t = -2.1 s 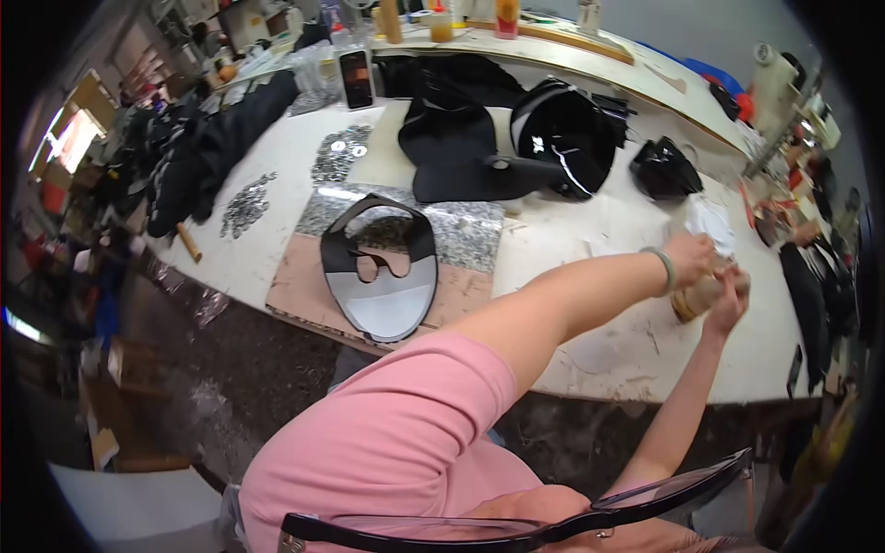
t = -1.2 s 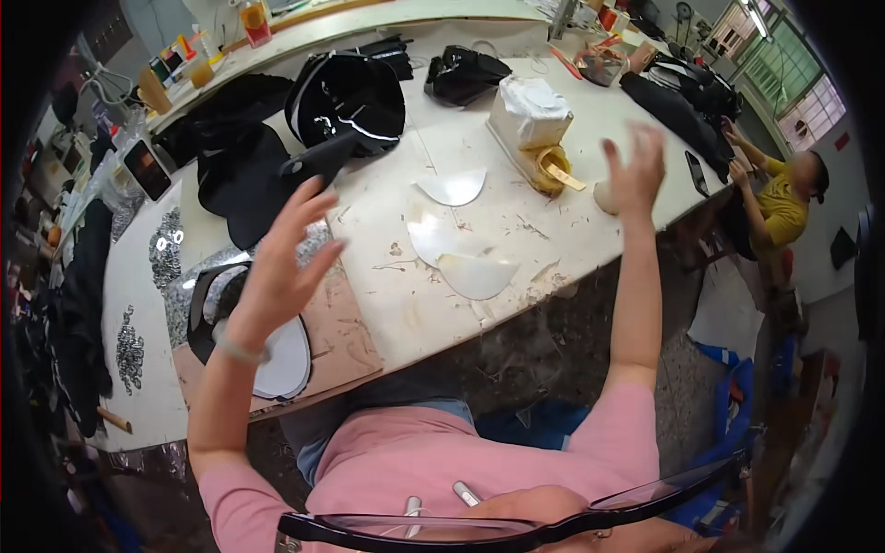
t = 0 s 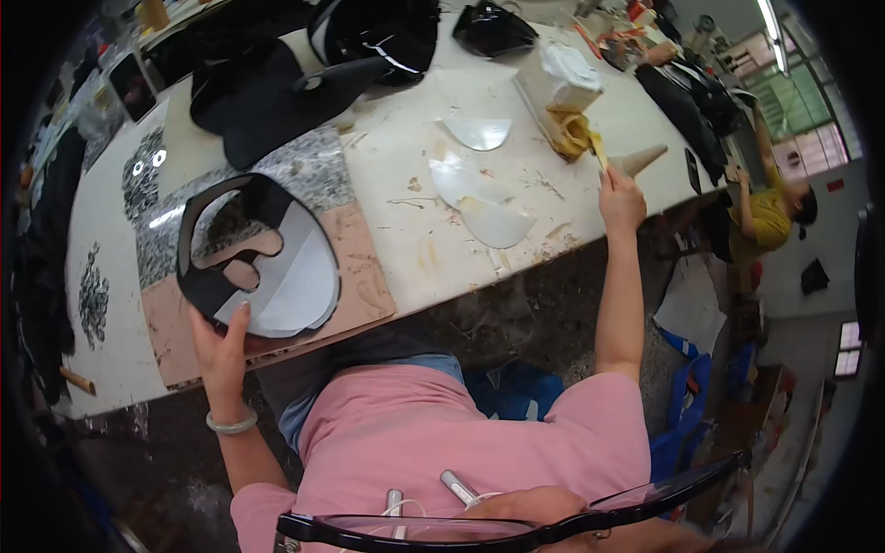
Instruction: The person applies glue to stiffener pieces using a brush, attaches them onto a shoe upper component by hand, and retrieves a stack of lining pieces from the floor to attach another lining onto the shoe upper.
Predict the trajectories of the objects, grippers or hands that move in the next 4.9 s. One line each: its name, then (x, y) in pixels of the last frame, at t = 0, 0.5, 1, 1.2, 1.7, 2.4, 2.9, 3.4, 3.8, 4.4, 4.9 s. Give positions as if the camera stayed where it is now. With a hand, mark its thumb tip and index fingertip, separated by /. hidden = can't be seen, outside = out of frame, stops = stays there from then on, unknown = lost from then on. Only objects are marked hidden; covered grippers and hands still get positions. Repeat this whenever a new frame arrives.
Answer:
black shoe upper with white and gray backing: (260, 260) (279, 244) (285, 244) (287, 245) (287, 242) (305, 267) stops
glue brush: (599, 149) (358, 269) (316, 281) (333, 278) (348, 242) (626, 241) (604, 216) (512, 195) (601, 167) (568, 167) (477, 225)
white half-moon stiffener: (460, 184) (460, 184) (460, 184) (460, 184) (460, 184) (460, 184) (475, 188) (461, 215) (490, 219) (482, 231) (463, 227)
white half-moon stiffener: (496, 225) (496, 225) (496, 225) (496, 225) (496, 225) (496, 225) (496, 225) (492, 218) (546, 206) (538, 207) (546, 202)
white half-moon stiffener: hidden hidden hidden hidden hidden hidden hidden hidden hidden (510, 235) (510, 216)
left hand: (242, 305)/(213, 277) (276, 307)/(217, 274) (275, 313)/(217, 281) (275, 313)/(217, 280) (278, 316)/(222, 283) (437, 208)/(440, 183) (459, 216)/(453, 187) (483, 197)/(479, 209) (505, 201)/(500, 207) (452, 260)/(469, 218) (420, 230)/(416, 212)
right hand: (603, 175)/(610, 168) (406, 281)/(396, 265) (373, 282)/(360, 272) (388, 279)/(374, 271) (398, 248)/(386, 239) (628, 276)/(611, 257) (564, 237)/(551, 238) (496, 238)/(503, 214) (575, 203)/(571, 194) (558, 193)/(567, 188) (504, 263)/(499, 237)

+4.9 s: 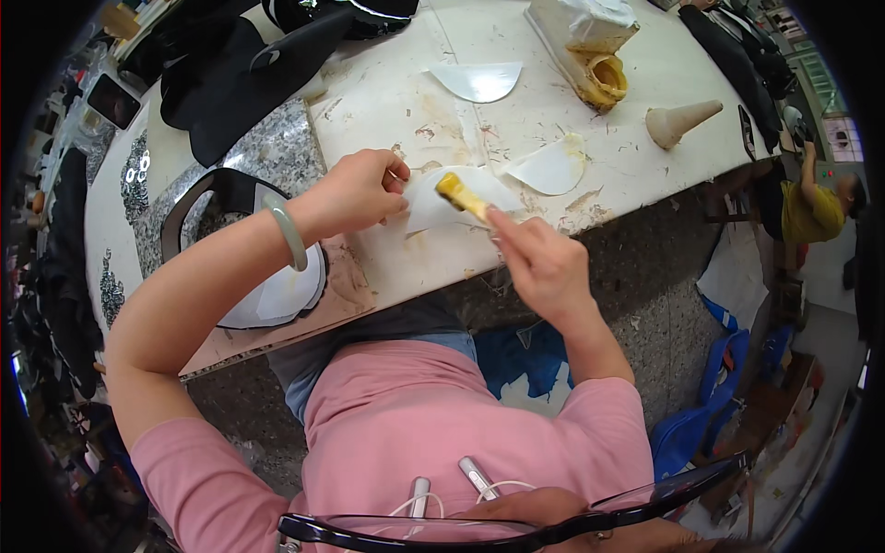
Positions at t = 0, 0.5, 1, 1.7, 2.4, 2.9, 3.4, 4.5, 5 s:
glue brush: (465, 200) (458, 221) (506, 204) (656, 114) (471, 209) (499, 80) (523, 86) (614, 84) (625, 90)
white half-moon stiffener: (456, 198) (464, 197) (455, 196) (476, 145) (478, 192) (467, 198) stops
white half-moon stiffener: (487, 194) (487, 194) (481, 212) (627, 149) (584, 170) hidden hidden hidden hidden
left hand: (403, 207)/(402, 183) (409, 210)/(411, 205) (428, 200)/(431, 207) (407, 174)/(413, 178) (433, 216)/(430, 214) (416, 167)/(407, 160) (433, 70)/(437, 69) (423, 101)/(429, 73) (149, 210)/(151, 173)
right hand: (504, 243)/(495, 213) (495, 265)/(479, 237) (508, 244)/(581, 176) (615, 154)/(653, 132) (511, 239)/(513, 219) (526, 104)/(531, 106) (538, 114)/(546, 119) (630, 96)/(639, 95) (690, 95)/(700, 99)

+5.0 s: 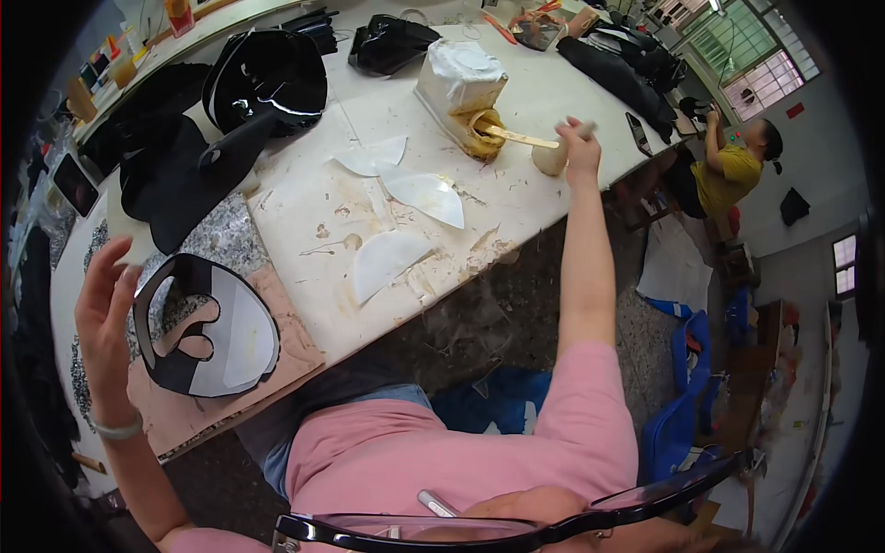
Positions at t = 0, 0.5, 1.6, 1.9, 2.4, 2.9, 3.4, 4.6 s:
black shoe upper with white and gray backing: (209, 326) (209, 326) (137, 388) (97, 446) (97, 446) (97, 446) (97, 446) (139, 388)
beige cone-shaped lid: (556, 153) (526, 127) (487, 117) stops
black lining piece: (203, 180) (203, 180) (203, 180) (223, 175) (162, 307) (225, 342) (234, 309) (163, 143)
left hand: (128, 277)/(128, 245) (87, 355)/(87, 336) (125, 377)/(115, 362) (119, 414)/(97, 404) (170, 332)/(128, 277) (158, 341)/(183, 332) (194, 326)/(208, 303) (141, 440)/(141, 412)
right hand: (575, 123)/(586, 123) (549, 112)/(554, 110) (212, 227)/(188, 199) (207, 214)/(186, 197) (168, 315)/(136, 294) (229, 254)/(168, 261) (224, 318)/(225, 229) (121, 99)/(126, 92)

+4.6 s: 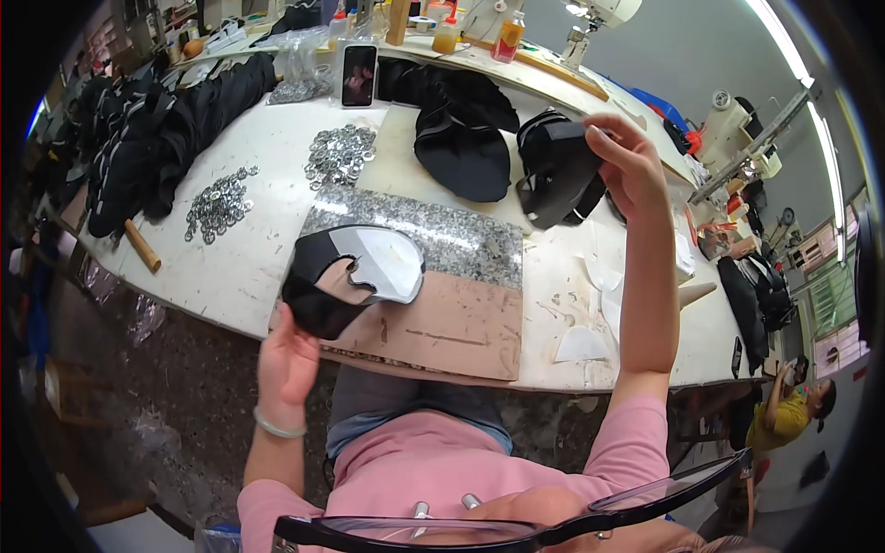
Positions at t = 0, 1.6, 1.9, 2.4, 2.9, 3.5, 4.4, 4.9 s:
black shoe upper with white and gray backing: (354, 276) (508, 267) (475, 264) (493, 274) (517, 276) (516, 276) (513, 283) (504, 292)
black lining piece: (560, 169) (481, 243) (460, 262) (474, 258) (488, 262) (487, 263) (484, 272) (479, 278)
left hand: (273, 307)/(298, 289) (485, 288)/(494, 282) (473, 283)/(491, 282) (511, 275)/(522, 283) (525, 285)/(543, 302) (525, 283)/(545, 298) (526, 345)/(538, 311) (507, 342)/(517, 308)
right hand: (593, 132)/(583, 123) (549, 312)/(535, 275) (542, 293)/(529, 261) (541, 330)/(553, 271) (553, 318)/(564, 273) (556, 315)/(562, 273) (547, 337)/(563, 285) (528, 357)/(570, 280)

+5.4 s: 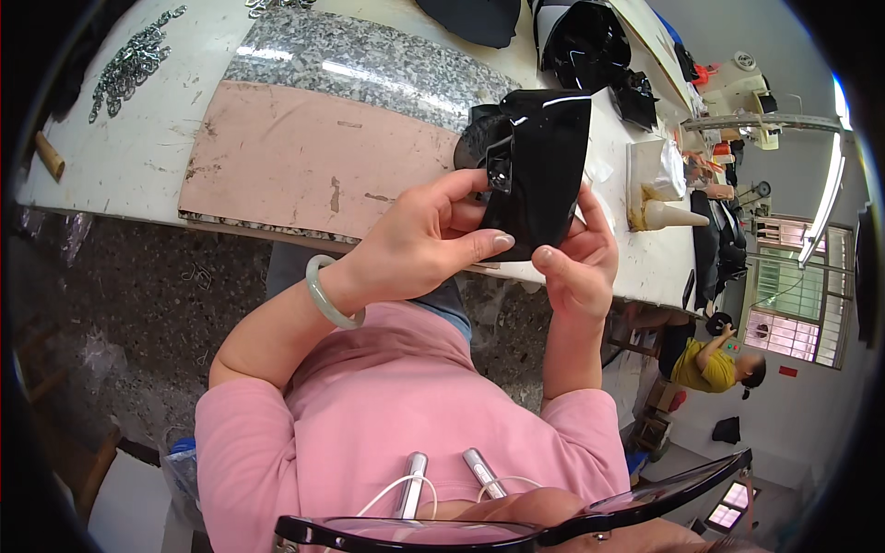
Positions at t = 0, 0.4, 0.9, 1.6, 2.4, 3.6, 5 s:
black shoe upper with white and gray backing: (536, 173) (529, 180) (535, 182) (534, 194) (516, 245) (512, 251) (397, 150)
black lining piece: (476, 141) (475, 148) (480, 160) (474, 160) (485, 177) (487, 179) (370, 199)
left hand: (506, 240)/(514, 191) (490, 254)/(497, 206) (492, 263)/(496, 240) (489, 272)/(493, 261) (468, 322)/(449, 311) (472, 304)/(475, 236) (313, 122)/(346, 83)
right hand: (537, 255)/(564, 173) (519, 267)/(529, 197) (516, 272)/(521, 215) (511, 289)/(537, 213) (509, 297)/(509, 271) (496, 302)/(506, 255) (386, 152)/(394, 117)

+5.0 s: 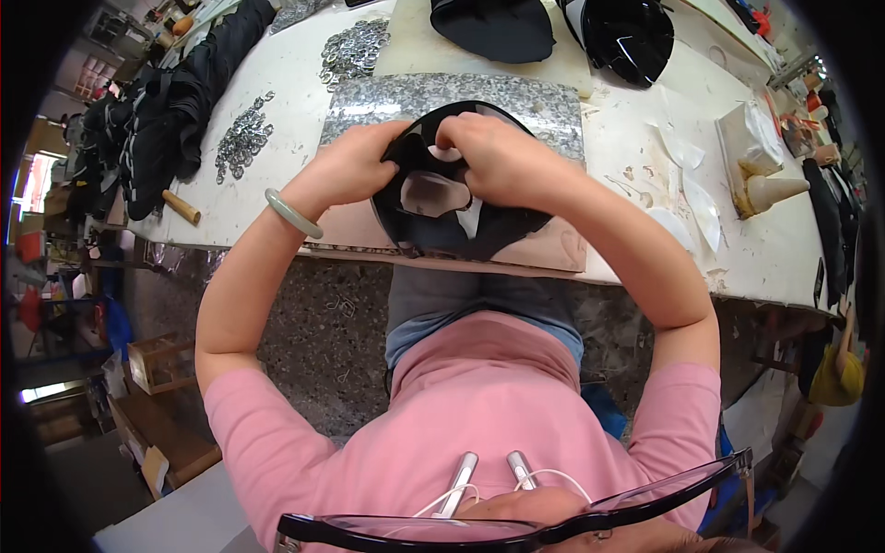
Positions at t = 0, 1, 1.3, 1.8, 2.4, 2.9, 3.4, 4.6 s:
black shoe upper with white and gray backing: (463, 177) (445, 163) (443, 165) (451, 163) (452, 169) (451, 183) (457, 184) (463, 204)
black lining piece: (449, 221) (434, 204) (443, 216) (443, 201) (448, 207) (455, 228) (461, 207) (475, 223)
left hand: (390, 168)/(410, 132) (363, 157)/(366, 149) (360, 145)/(364, 140) (370, 152)/(373, 152) (379, 157)/(390, 142) (393, 161)/(394, 146) (403, 157)/(417, 141) (435, 158)/(425, 152)
right hand: (448, 180)/(450, 151) (409, 133)/(418, 125) (399, 170)/(396, 163) (409, 150)/(433, 133) (410, 139)/(429, 134) (416, 150)/(429, 138) (435, 134)/(449, 128) (455, 153)/(475, 142)

